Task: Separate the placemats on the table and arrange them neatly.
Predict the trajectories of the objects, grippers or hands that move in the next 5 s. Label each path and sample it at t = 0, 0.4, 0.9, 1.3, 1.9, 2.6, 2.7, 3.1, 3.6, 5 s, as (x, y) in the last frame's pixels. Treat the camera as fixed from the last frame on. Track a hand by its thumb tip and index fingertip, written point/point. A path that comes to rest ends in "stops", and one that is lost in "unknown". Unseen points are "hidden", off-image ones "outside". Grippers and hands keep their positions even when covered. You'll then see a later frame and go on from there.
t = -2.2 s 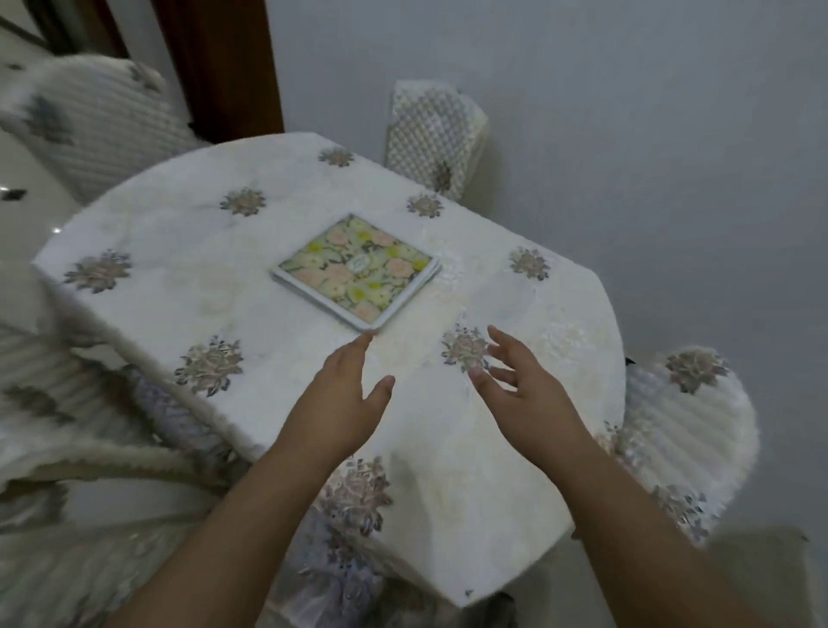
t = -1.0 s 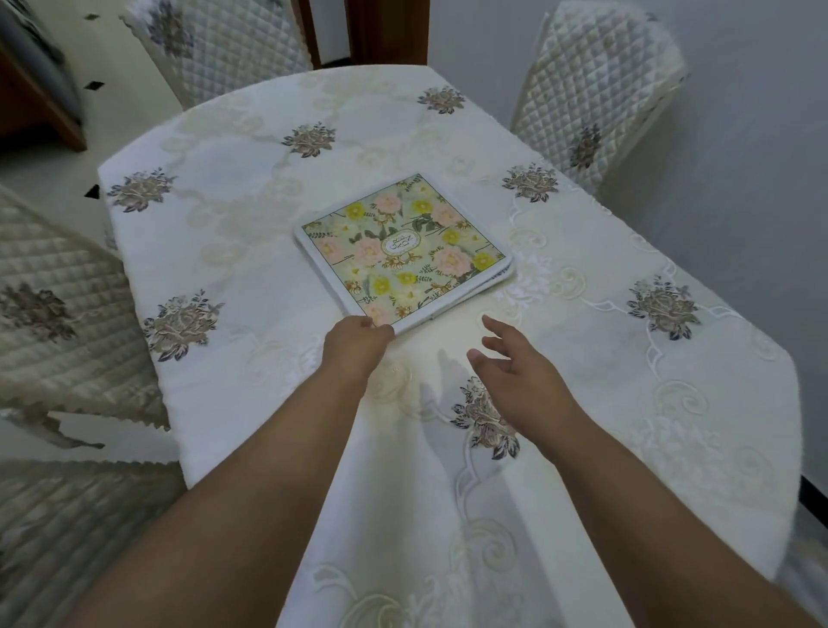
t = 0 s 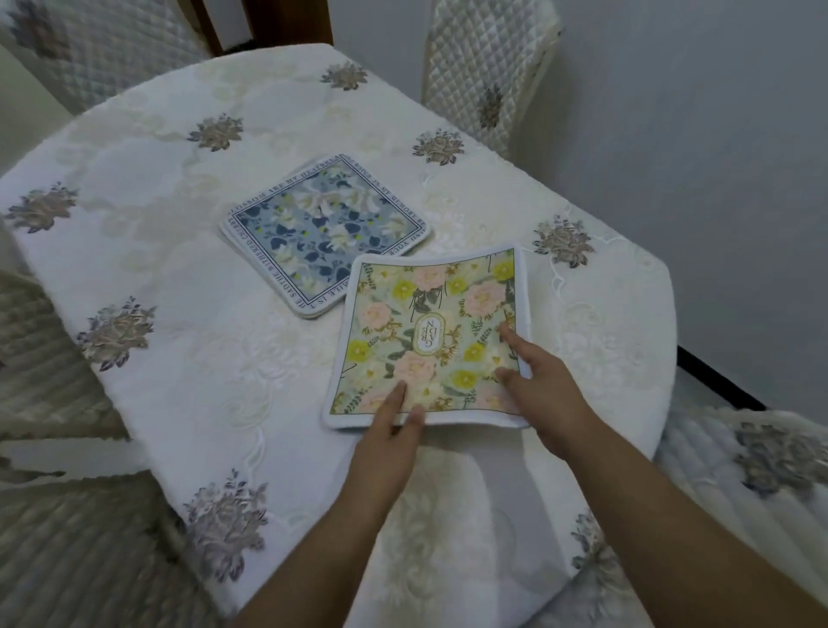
green and yellow floral placemat: (430, 335) (505, 358) (534, 372) (510, 386) (513, 393) stops
blue floral placemat with lettered border: (325, 228) (325, 228) (325, 228) (325, 228) (325, 228) (325, 228) (325, 228) (325, 228) (325, 228) (377, 307)
left hand: (420, 401)/(405, 376) (408, 385)/(412, 358) (493, 440)/(469, 386) (505, 461)/(468, 421) (571, 455)/(534, 415) (492, 373)/(450, 347) (481, 362)/(440, 339) (454, 362)/(406, 340) (337, 313)/(313, 295) (271, 352)/(276, 335)
right hand: (497, 367)/(498, 322) (603, 418)/(610, 366) (640, 393)/(631, 341) (593, 373)/(568, 339) (561, 437)/(538, 395) (499, 351)/(496, 308) (481, 345)/(479, 305) (501, 315)/(501, 280) (434, 307)/(436, 277) (422, 323)/(415, 268)

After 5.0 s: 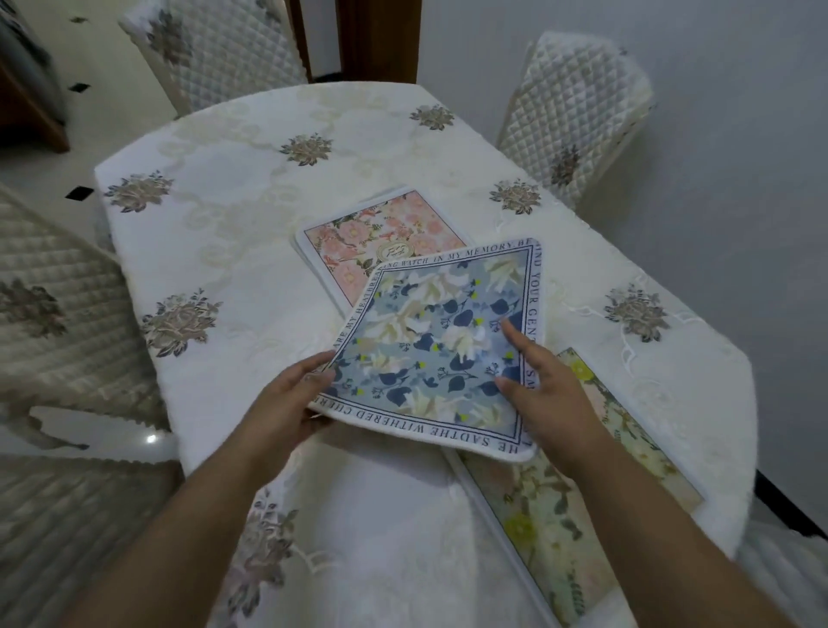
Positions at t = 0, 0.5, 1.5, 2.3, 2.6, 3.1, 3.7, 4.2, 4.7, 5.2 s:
blue floral placemat with lettered border: (433, 343) (475, 421) hidden outside outside outside outside outside outside (115, 55)
left hand: (334, 374)/(341, 357) (327, 564)/(313, 440) unknown
right hand: (496, 374)/(502, 317) (685, 547)/(705, 412) unknown

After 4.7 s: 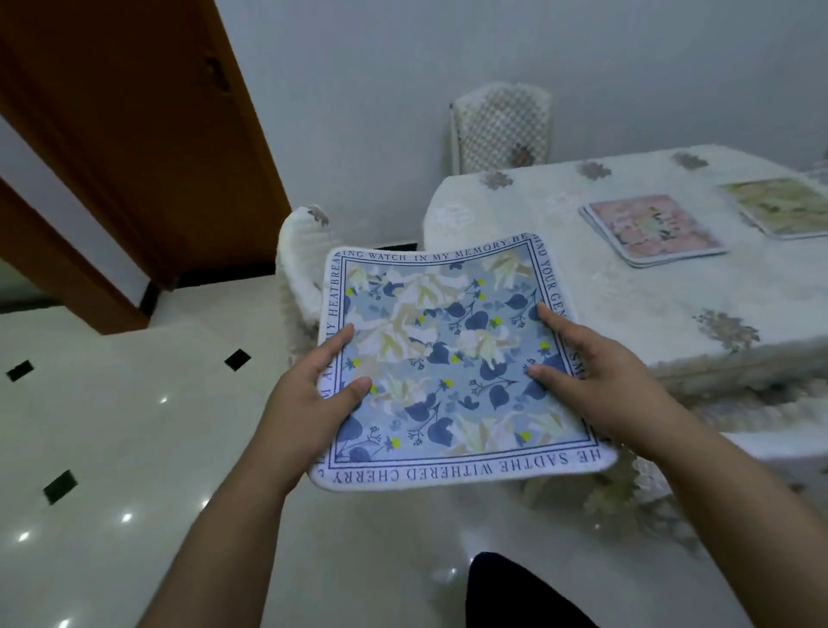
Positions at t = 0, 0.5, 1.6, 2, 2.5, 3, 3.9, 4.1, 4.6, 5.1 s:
blue floral placemat with lettered border: (446, 356) (482, 278) (496, 261) (495, 270) (492, 268) stops
pink floral placemat: (651, 227) (651, 227) (651, 227) (651, 227) (651, 227) (651, 227) (651, 227) (649, 222) (656, 225) (617, 256)
left hand: (366, 377)/(351, 325) (426, 260)/(425, 226) (473, 230)/(488, 219) (471, 237)/(480, 228) (472, 250)/(481, 235) (537, 245)/(545, 234) (604, 236)/(609, 225) (606, 245)/(610, 229) (603, 216)/(607, 211) (574, 230)/(577, 236)
right hand: (530, 365)/(537, 299) (537, 280)/(553, 239) (495, 267)/(524, 263) (489, 272)/(519, 270) (476, 272)/(503, 272) (530, 251)/(554, 250) (639, 242)/(652, 252) (641, 241)/(650, 246) (652, 244)/(670, 230) (652, 250)/(670, 223)

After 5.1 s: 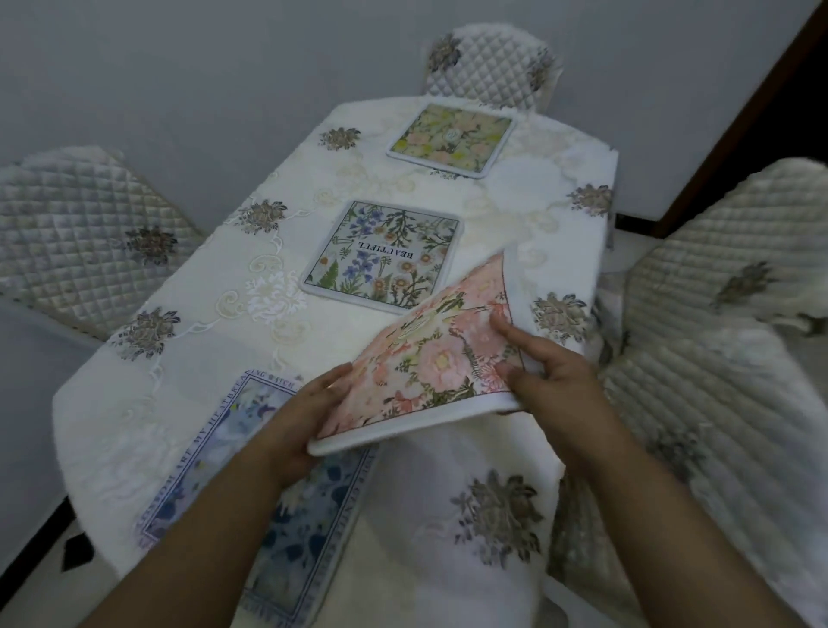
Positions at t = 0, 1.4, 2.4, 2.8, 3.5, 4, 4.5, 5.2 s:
pink floral placemat: (427, 356) hidden outside outside (781, 147) (621, 180) (551, 203) (542, 205)

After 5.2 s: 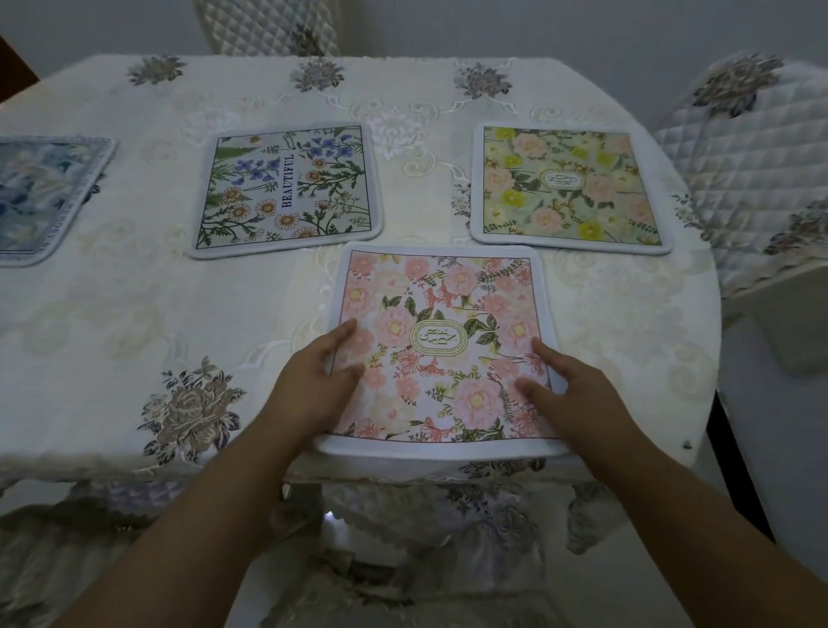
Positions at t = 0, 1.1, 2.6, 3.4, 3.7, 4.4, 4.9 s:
white wildflower placemat reading BEAUTIFUL: (287, 185) (287, 185) (287, 185) (288, 184) (293, 180) (219, 265) (135, 356)
left hand: (356, 358)/(350, 315) (377, 375)/(346, 323) (352, 323)/(323, 285) (206, 226)/(201, 217) (226, 223)/(222, 203) (127, 338)/(121, 261) outside
right hand: (518, 375)/(534, 336) (512, 387)/(546, 340) (463, 311)/(503, 273) (335, 260)/(354, 246) (309, 239)/(330, 229) (170, 265)/(274, 207) (114, 508)/(37, 297)

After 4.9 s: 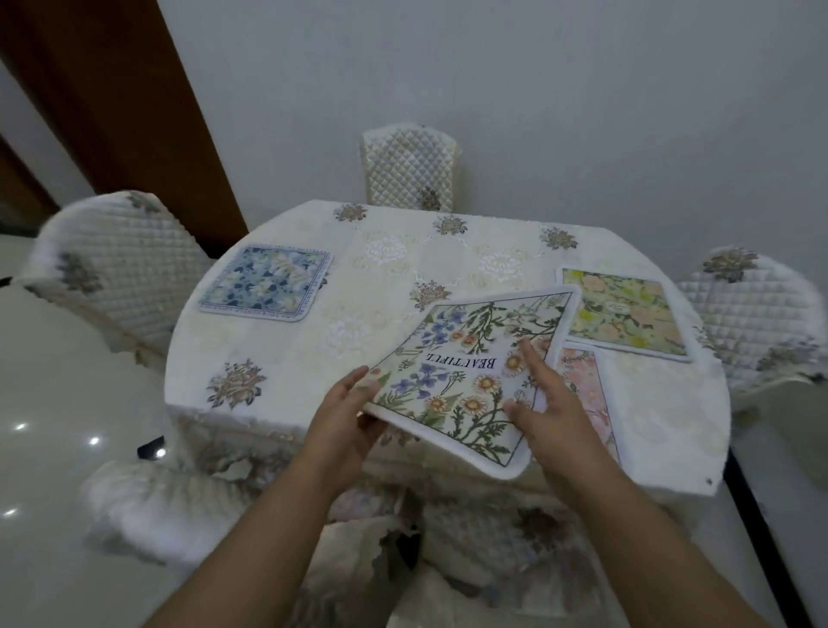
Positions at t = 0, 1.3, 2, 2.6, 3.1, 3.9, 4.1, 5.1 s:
white wildflower placemat reading BEAUTIFUL: (466, 365) (279, 351) (352, 354) stops
left hand: (379, 386)/(374, 371) (211, 359)/(225, 332) (301, 367)/(307, 342) (331, 383)/(339, 358) (329, 353)/(328, 330) (360, 331)/(349, 309) (346, 328)/(340, 303) (208, 347)/(265, 304)
right hand: (505, 402)/(522, 338) (322, 382)/(353, 341) (388, 377)/(406, 347) (346, 385)/(372, 361) (387, 361)/(417, 346) (395, 337)/(424, 324) (407, 326)/(438, 319) (231, 415)/(338, 402)

